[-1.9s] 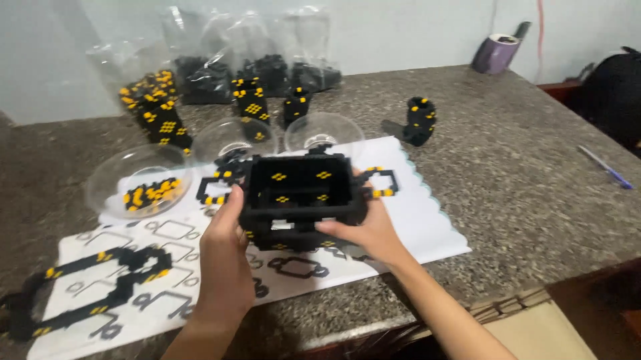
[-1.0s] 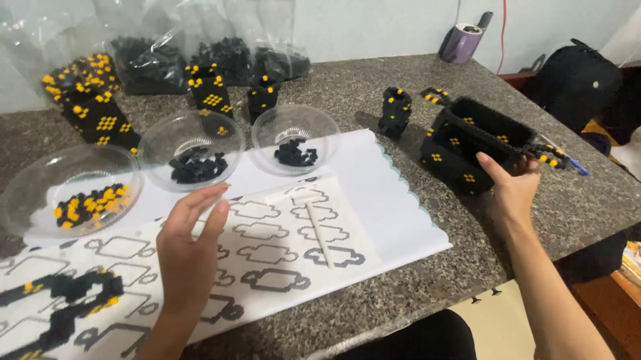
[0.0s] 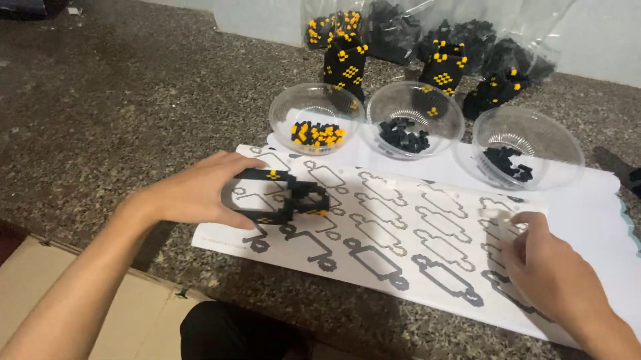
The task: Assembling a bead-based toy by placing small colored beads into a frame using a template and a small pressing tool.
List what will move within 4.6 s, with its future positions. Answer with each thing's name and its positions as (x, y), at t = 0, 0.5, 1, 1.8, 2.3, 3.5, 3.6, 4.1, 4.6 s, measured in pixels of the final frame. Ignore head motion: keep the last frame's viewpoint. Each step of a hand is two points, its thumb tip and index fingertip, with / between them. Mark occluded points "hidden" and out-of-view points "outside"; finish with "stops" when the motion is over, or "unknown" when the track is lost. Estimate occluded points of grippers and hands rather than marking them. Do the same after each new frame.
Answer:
flat black and yellow bead frame: (255, 196) (481, 227) (442, 220) (418, 222) (422, 219) (432, 226) (431, 226) stops
small white plastic hammer: (504, 228) (543, 186) (559, 191) (577, 189) (577, 191) (526, 242) (518, 247) (518, 236) (554, 208)
left hand: (257, 229)/(269, 163) (443, 276)/(451, 204) (406, 196)/(416, 188) (380, 200)/(391, 187) (379, 200)/(391, 190) (381, 201)/(389, 191) (381, 202)/(388, 191) (379, 201)/(386, 191) (377, 222)/(388, 205)
right hand: (501, 246)/(518, 230) (557, 202)/(543, 188) (565, 201)/(559, 186) (572, 199)/(569, 193) (570, 199)/(568, 191) (523, 240)/(509, 242) (517, 243)/(500, 245) (517, 239)/(500, 242) (551, 207)/(532, 211)

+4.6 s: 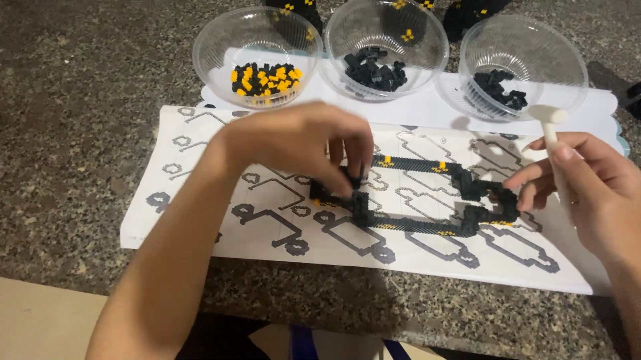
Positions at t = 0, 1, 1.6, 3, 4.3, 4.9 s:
flat black and yellow bead frame: (414, 196) (434, 191) (433, 190) (432, 192) stops
left hand: (348, 195)/(361, 169) (367, 187)/(376, 176) (368, 185)/(376, 170) (368, 184)/(375, 170) (367, 183)/(375, 170) (369, 189)/(376, 178)

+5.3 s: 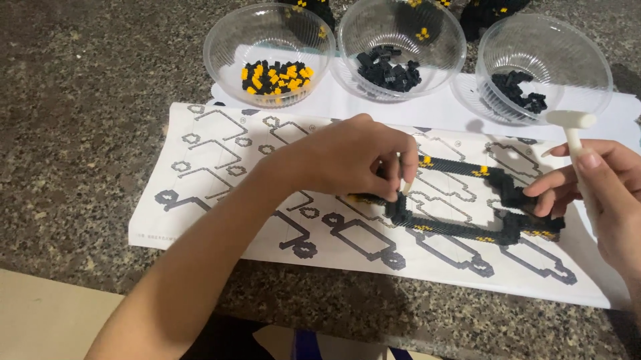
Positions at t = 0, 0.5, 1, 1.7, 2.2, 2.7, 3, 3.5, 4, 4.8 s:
small white plastic hammer: (576, 148) (572, 149) (573, 149) (598, 146) (572, 154) (600, 144) (533, 117) (479, 159) (467, 172) (464, 174)
small yellow bead: hidden hidden hidden hidden hidden (323, 24) (353, 87) (398, 183) (401, 184) (406, 183)
left hand: (395, 189)/(402, 186) (403, 185)/(407, 179) (398, 184)/(405, 178) outside (255, 59)/(293, 76) (309, 28)/(323, 23) (391, 154)/(404, 147) (398, 184)/(392, 179) (395, 179)/(385, 180) (394, 179)/(391, 183)
right hand: (582, 155)/(553, 156) (579, 155)/(551, 156) (581, 154)/(551, 157) (610, 143)/(565, 140) (588, 151)/(546, 148) (602, 147)/(564, 141) (529, 137)/(506, 130) (478, 171)/(468, 161) (469, 182)/(457, 175) (468, 188)/(463, 174)

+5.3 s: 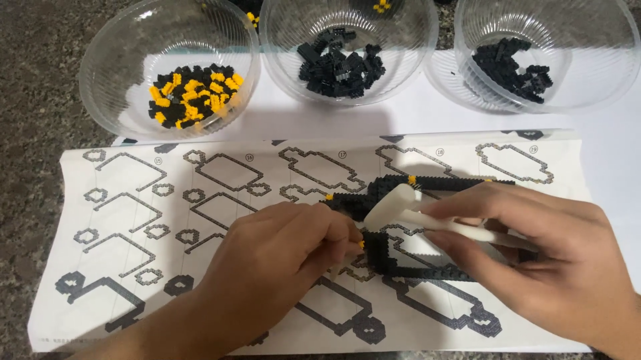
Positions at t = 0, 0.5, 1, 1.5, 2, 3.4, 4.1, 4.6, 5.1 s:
flat black and yellow bead frame: (443, 228) (443, 230) (445, 230) (446, 228) (447, 228) (450, 228) (453, 232) stops
small white plastic hammer: (429, 221) (426, 225) (413, 235) (410, 243) (411, 242) (414, 236) (409, 246) (413, 248) (415, 252)
left hand: (353, 244)/(332, 252) (353, 245)/(332, 259) (352, 242)/(327, 269) (356, 248)/(328, 263) (351, 237)/(338, 248) (354, 248)/(322, 250) (362, 259)/(326, 261) (364, 258)/(332, 262) (365, 260)/(334, 262)
right hand: (434, 241)/(433, 221) (439, 246)/(425, 216) (433, 256)/(423, 228) (442, 267)/(424, 246) (441, 266)/(426, 245) (446, 262)/(431, 240) (441, 267)/(426, 250) (453, 271)/(426, 247) (456, 273)/(426, 258)

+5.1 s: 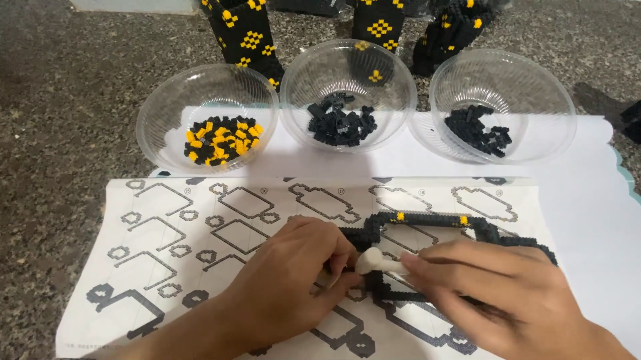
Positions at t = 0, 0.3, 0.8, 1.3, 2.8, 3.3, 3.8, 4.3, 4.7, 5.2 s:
small white plastic hammer: (398, 266) (393, 269) (404, 250) (392, 267) (425, 238) (432, 230) (413, 241) (400, 250) (399, 252) (391, 262)
left hand: (358, 276)/(333, 274) (354, 274)/(331, 273) (340, 284)/(329, 262) (343, 277)/(326, 258) (280, 186)/(277, 170) (231, 157)/(242, 151) (223, 142)/(235, 132) (234, 146)/(246, 138) (239, 148)/(249, 141) (242, 148)/(250, 141)
right hand: (430, 283)/(407, 272) (428, 279)/(403, 271) (418, 266)/(416, 257) (406, 288)/(396, 269) (430, 252)/(426, 229) (437, 245)/(431, 221) (420, 258)/(413, 234) (411, 266)/(404, 243) (410, 268)/(401, 245) (408, 284)/(403, 273)

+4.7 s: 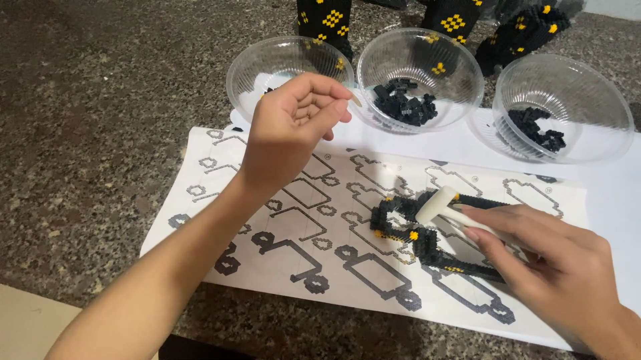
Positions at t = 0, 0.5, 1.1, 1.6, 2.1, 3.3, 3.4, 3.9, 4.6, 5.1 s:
small white plastic hammer: (465, 220) (458, 227) (466, 221) (473, 211) (468, 217) (483, 196) (478, 202) (456, 218) stops
left hand: (340, 106)/(348, 102) (342, 106)/(348, 102) (341, 106)/(346, 102) (336, 98)/(343, 94) (335, 95)/(342, 90) (337, 96)/(343, 89) (336, 95)/(342, 88) (338, 96)/(344, 90) stops
right hand: (475, 236)/(467, 215) (474, 247)/(469, 238) (482, 241)/(481, 225) (489, 230)/(486, 206) (481, 235)/(475, 207) (492, 208)/(484, 187) (485, 217)/(477, 194) (472, 236)/(459, 212) (478, 237)/(465, 220) (474, 237)/(462, 215)

